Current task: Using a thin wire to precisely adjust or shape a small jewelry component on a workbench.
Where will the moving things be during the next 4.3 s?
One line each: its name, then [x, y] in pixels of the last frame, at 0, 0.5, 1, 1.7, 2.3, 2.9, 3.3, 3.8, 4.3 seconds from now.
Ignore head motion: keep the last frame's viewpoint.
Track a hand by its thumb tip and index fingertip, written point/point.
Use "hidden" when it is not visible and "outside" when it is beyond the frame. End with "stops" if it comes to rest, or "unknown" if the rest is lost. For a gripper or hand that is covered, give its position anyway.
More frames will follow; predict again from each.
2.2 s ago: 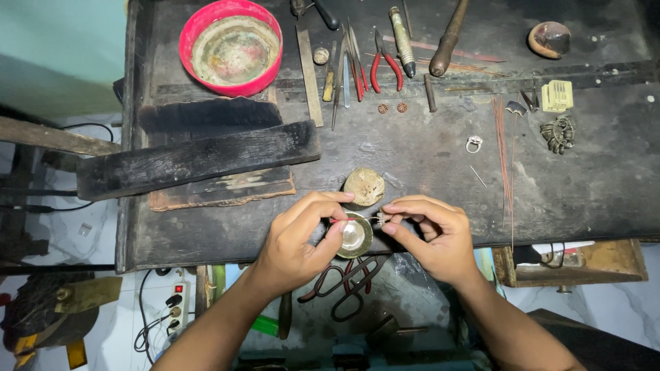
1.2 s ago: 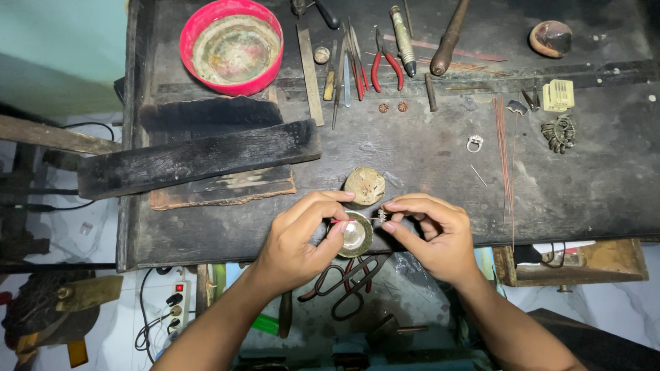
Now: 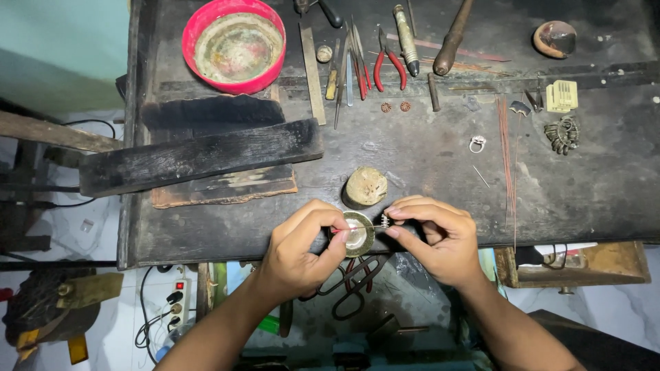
thin wire pick with red grip: [356, 229] [356, 229] [337, 227] [339, 225] [340, 227] [342, 221] [350, 214] [356, 217] [357, 218]
left hand: [345, 227]/[345, 231] [346, 227]/[346, 231] [332, 225]/[328, 225] [334, 225]/[332, 227] [335, 227]/[332, 227] [341, 219]/[339, 222] [343, 213]/[343, 214] [346, 217]/[346, 217] [346, 217]/[346, 217]
right hand: [387, 230]/[395, 219] [387, 229]/[394, 218] [389, 223]/[393, 214] [395, 218]/[397, 208] [394, 218]/[397, 206] [393, 218]/[396, 208] stops

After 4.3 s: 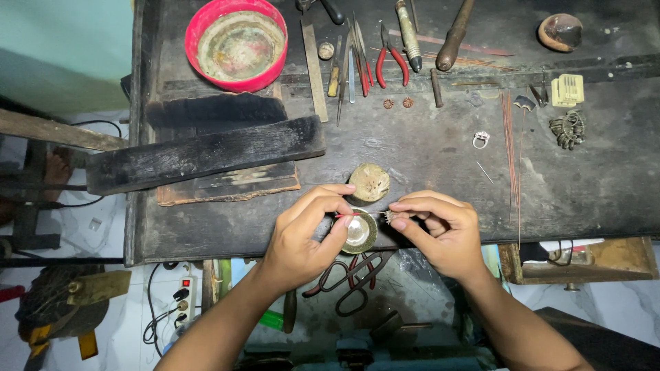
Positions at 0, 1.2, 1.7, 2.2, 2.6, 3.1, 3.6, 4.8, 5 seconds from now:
thin wire pick with red grip: [359, 214] [358, 215] [358, 214] [359, 215] [358, 216] [339, 225] [357, 224] [344, 221] [336, 223]
left hand: [348, 214]/[348, 214] [349, 215]/[349, 215] [348, 214]/[348, 214] [349, 215]/[349, 215] [351, 215]/[351, 216] [337, 223]/[332, 227] [349, 225]/[349, 227] [341, 220]/[341, 219] [332, 221]/[330, 222]

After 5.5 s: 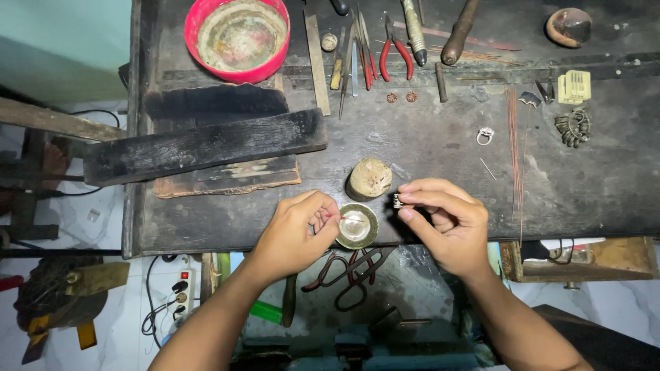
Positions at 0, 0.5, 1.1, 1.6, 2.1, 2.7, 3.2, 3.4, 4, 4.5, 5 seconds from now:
thin wire pick with red grip: [341, 217] [344, 217] [343, 218] [343, 221] [357, 206] [358, 208] stops
left hand: [337, 218]/[334, 218] [339, 218]/[336, 220] [338, 219]/[335, 219] [339, 220]/[336, 220] [348, 204]/[348, 206] [351, 208]/[351, 208] stops

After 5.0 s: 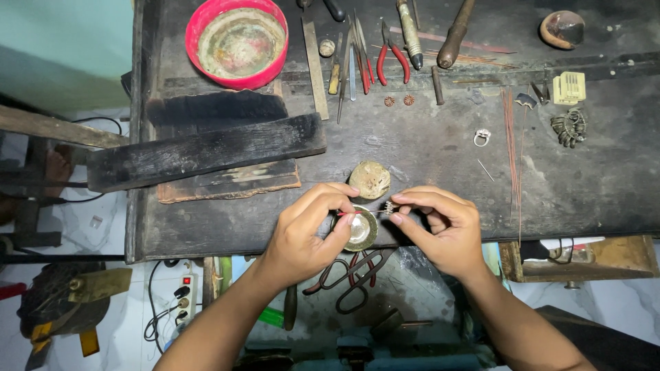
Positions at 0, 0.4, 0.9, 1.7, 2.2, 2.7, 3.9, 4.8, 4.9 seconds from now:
thin wire pick with red grip: [360, 212] [359, 211] [359, 211] [359, 211] [357, 212] [338, 220] [343, 220] stops
left hand: [352, 213]/[352, 213] [349, 211]/[349, 211] [349, 211]/[351, 211] [350, 211]/[352, 211] [348, 211]/[348, 211] [333, 219]/[330, 221] stops

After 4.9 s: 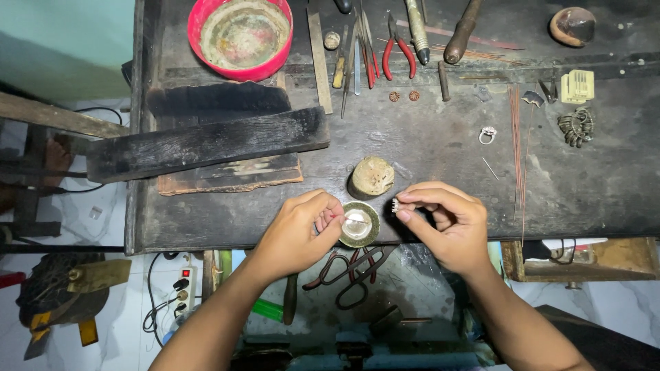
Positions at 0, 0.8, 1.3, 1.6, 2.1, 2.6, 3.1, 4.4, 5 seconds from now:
thin wire pick with red grip: [345, 217] [358, 207] [360, 208] [360, 208] [359, 208] [360, 208] [359, 208] [362, 210] [341, 216]
left hand: [340, 218]/[337, 218] [350, 205]/[350, 207] [352, 208]/[352, 208] [353, 208]/[353, 208] [353, 207]/[353, 207] [352, 207]/[354, 207] [352, 208]/[352, 208] [352, 210]/[354, 210] [336, 212]/[333, 212]

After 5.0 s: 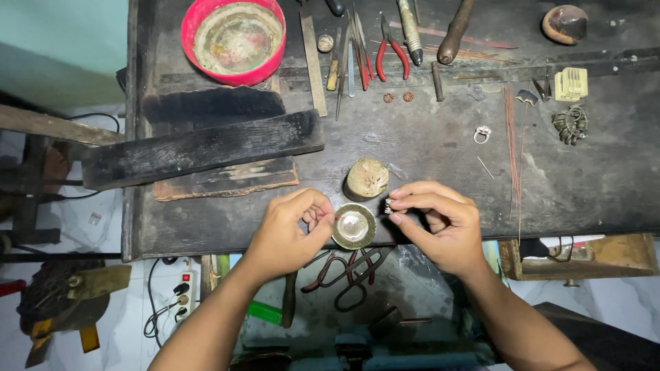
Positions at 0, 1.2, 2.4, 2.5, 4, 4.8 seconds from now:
thin wire pick with red grip: [336, 218] [343, 222] [354, 209] stops
left hand: [332, 215]/[329, 216] [338, 221]/[335, 221] [344, 208]/[345, 210] stops

